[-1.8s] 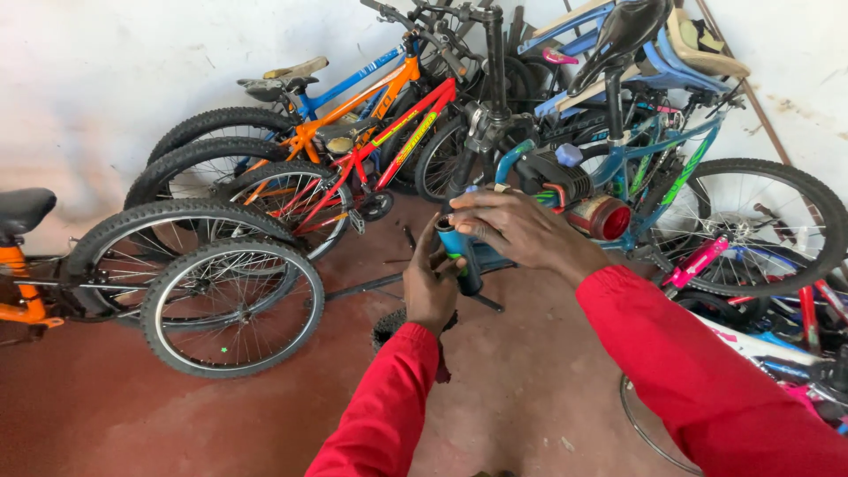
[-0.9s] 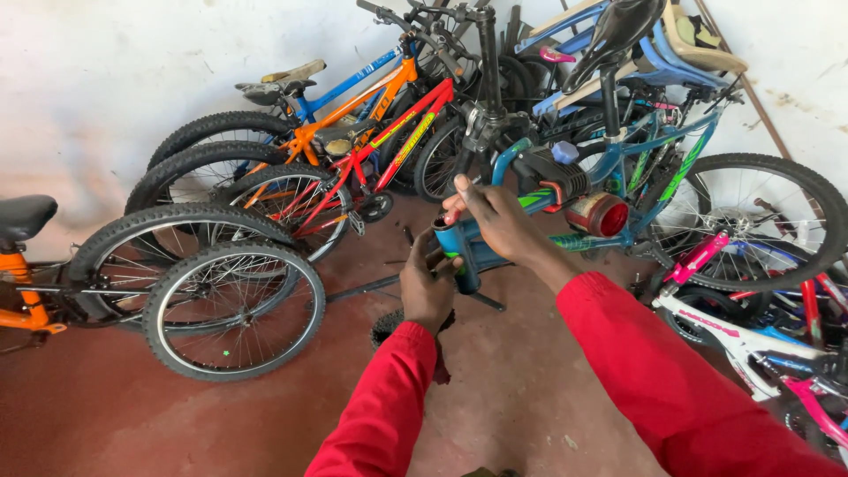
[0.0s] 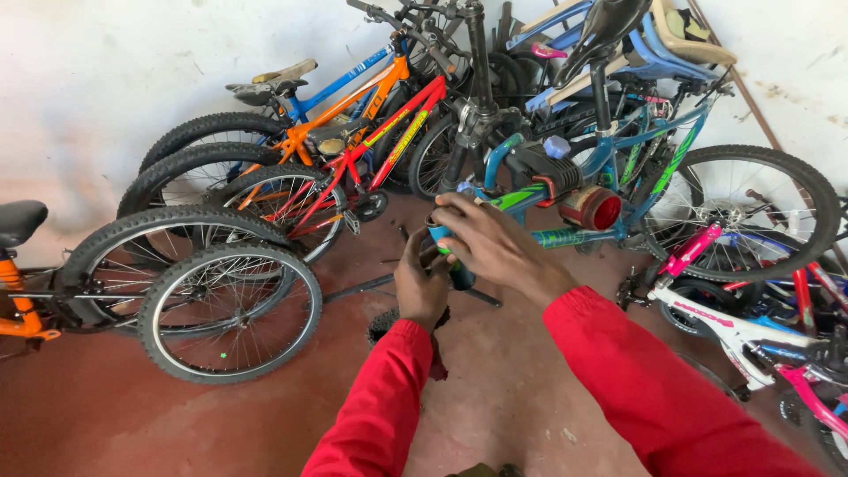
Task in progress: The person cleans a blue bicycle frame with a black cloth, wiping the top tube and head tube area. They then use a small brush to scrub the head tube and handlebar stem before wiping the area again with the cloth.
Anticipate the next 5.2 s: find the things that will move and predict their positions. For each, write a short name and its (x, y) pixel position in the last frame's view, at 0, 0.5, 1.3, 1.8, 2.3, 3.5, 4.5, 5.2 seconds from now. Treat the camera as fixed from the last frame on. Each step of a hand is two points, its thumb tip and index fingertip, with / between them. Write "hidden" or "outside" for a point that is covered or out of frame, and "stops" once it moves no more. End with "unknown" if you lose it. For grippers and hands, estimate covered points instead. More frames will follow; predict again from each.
left hand: (454, 251)/(434, 220) (448, 253)/(434, 225) (453, 254)/(436, 229) (467, 266)/(460, 262) (580, 257)/(572, 244) (618, 220)/(601, 201) (483, 245)/(450, 248) (468, 258)/(460, 255)
right hand: (446, 241)/(431, 221) (434, 251)/(423, 206) (456, 254)/(441, 211) (458, 253)/(451, 242) (617, 250)/(614, 240) (600, 237)/(594, 222) (530, 170)/(471, 201) (461, 174)/(432, 213)

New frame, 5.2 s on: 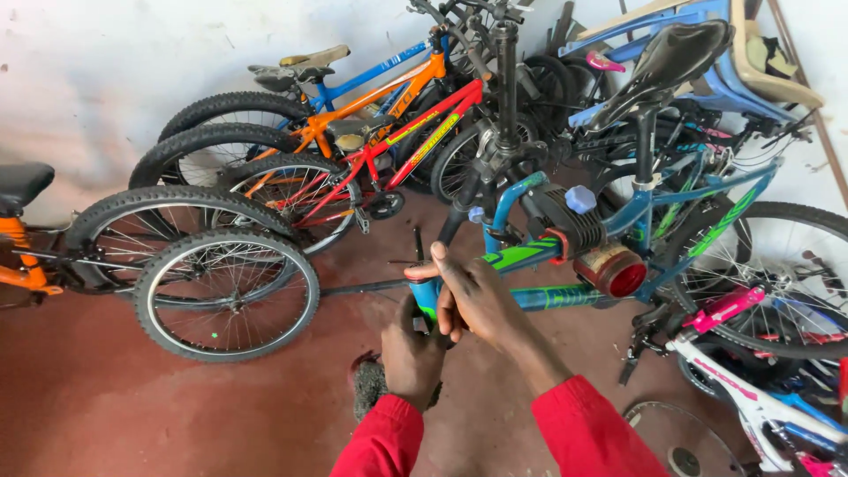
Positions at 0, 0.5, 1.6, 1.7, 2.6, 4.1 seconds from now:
left hand: (444, 325)/(436, 317) (451, 316)/(440, 317) (460, 309)/(441, 312) (459, 309)/(440, 312) (437, 326)/(429, 323) (469, 316)/(439, 311)
right hand: (436, 246)/(403, 276) (447, 226)/(418, 272) (440, 236)/(426, 271) (435, 239)/(423, 274) (382, 320)/(377, 284) (464, 273)/(434, 267)

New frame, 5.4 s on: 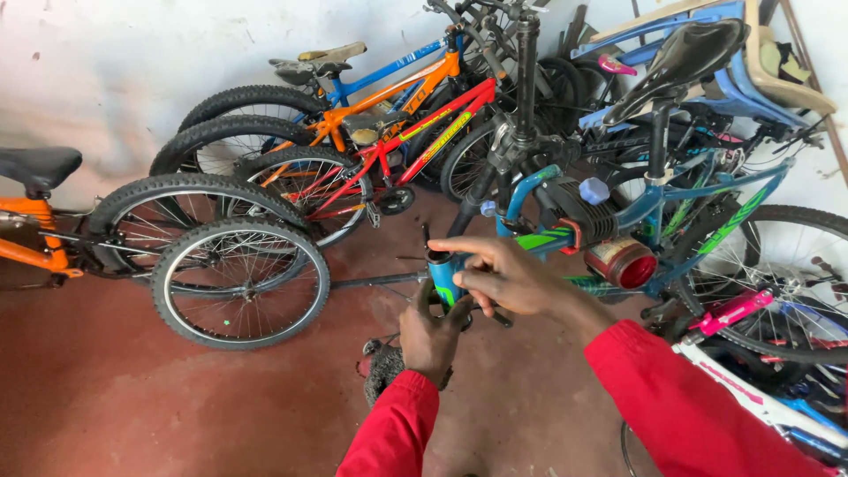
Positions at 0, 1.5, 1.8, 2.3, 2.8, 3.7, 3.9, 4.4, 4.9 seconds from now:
left hand: (475, 302)/(457, 291) (483, 298)/(457, 290) (485, 297)/(457, 296) (472, 303)/(448, 298) (465, 307)/(440, 291) (475, 303)/(448, 295) (471, 304)/(445, 293) (445, 327)/(417, 328) (388, 322)/(392, 322)
right hand: (462, 279)/(430, 250) (468, 268)/(442, 249) (482, 261)/(454, 252) (475, 287)/(453, 266) (473, 283)/(458, 280) (476, 286)/(450, 253) (464, 279)/(441, 241) (462, 306)/(434, 249) (487, 301)/(455, 253)

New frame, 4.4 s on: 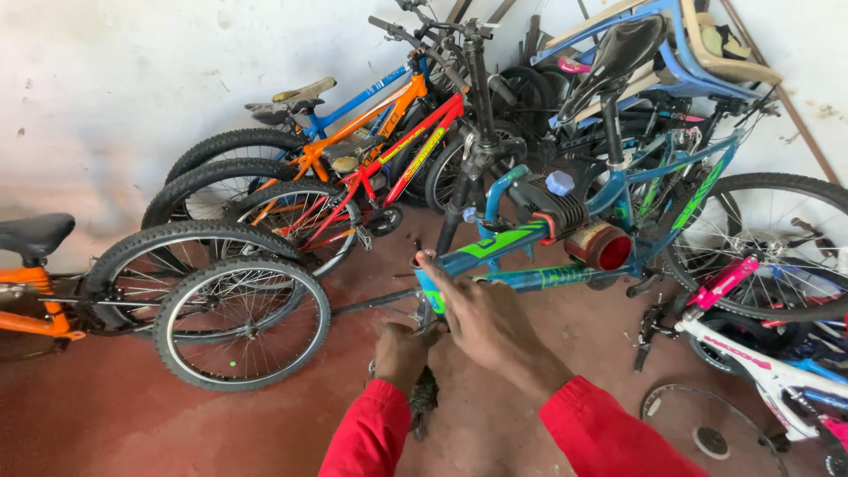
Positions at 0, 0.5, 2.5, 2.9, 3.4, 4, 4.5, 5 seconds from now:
black cloth: (421, 395) (397, 383) (544, 304) (616, 186) (596, 174) stops
small metal bearing ring: hidden hidden hidden hidden hidden (500, 41) (512, 29) outside
left hand: (441, 330)/(416, 336) (386, 333)/(391, 332) (535, 232)/(527, 237) (568, 176)/(554, 194) (525, 149)/(484, 141) (510, 68)/(482, 28) (514, 48)/(506, 2) (526, 25)/outside
right hand: (450, 304)/(416, 254) (473, 297)/(437, 257) (577, 311)/(561, 306) (627, 154)/(602, 152) (539, 138)/(545, 137) (497, 49)/(495, 14) (506, 32)/(510, 14) outside

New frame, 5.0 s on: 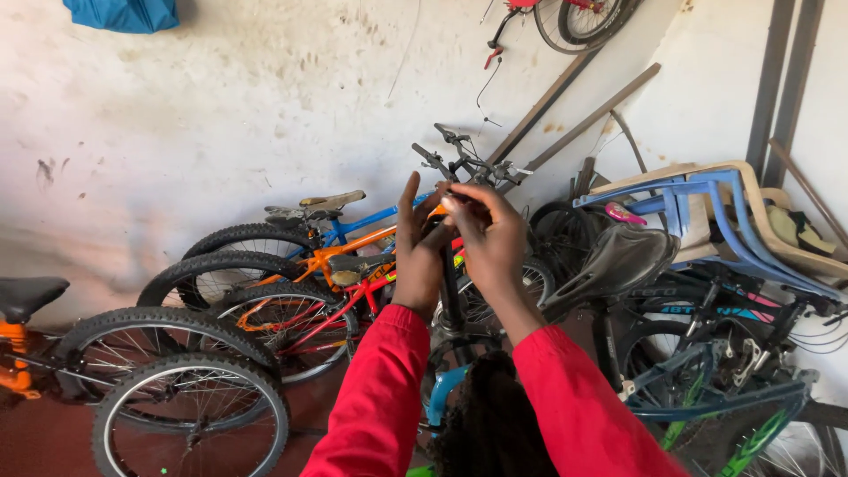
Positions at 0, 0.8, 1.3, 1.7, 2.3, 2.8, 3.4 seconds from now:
small metal bearing ring: (452, 197) (454, 312) (465, 355) (462, 367) (444, 380) (471, 394) (461, 394)
left hand: (453, 221)/(424, 176) (444, 307)/(457, 307) (442, 344)/(451, 357) (456, 360)/(461, 366) (437, 373)/(448, 381) (466, 393)/(472, 388) (466, 398)/(469, 395)
right hand: (447, 201)/(453, 190) (444, 324)/(452, 311) (489, 347)/(482, 340) (480, 362)/(481, 354) (464, 470)/(468, 460) (488, 398)/(490, 390) (481, 390)/(485, 381)

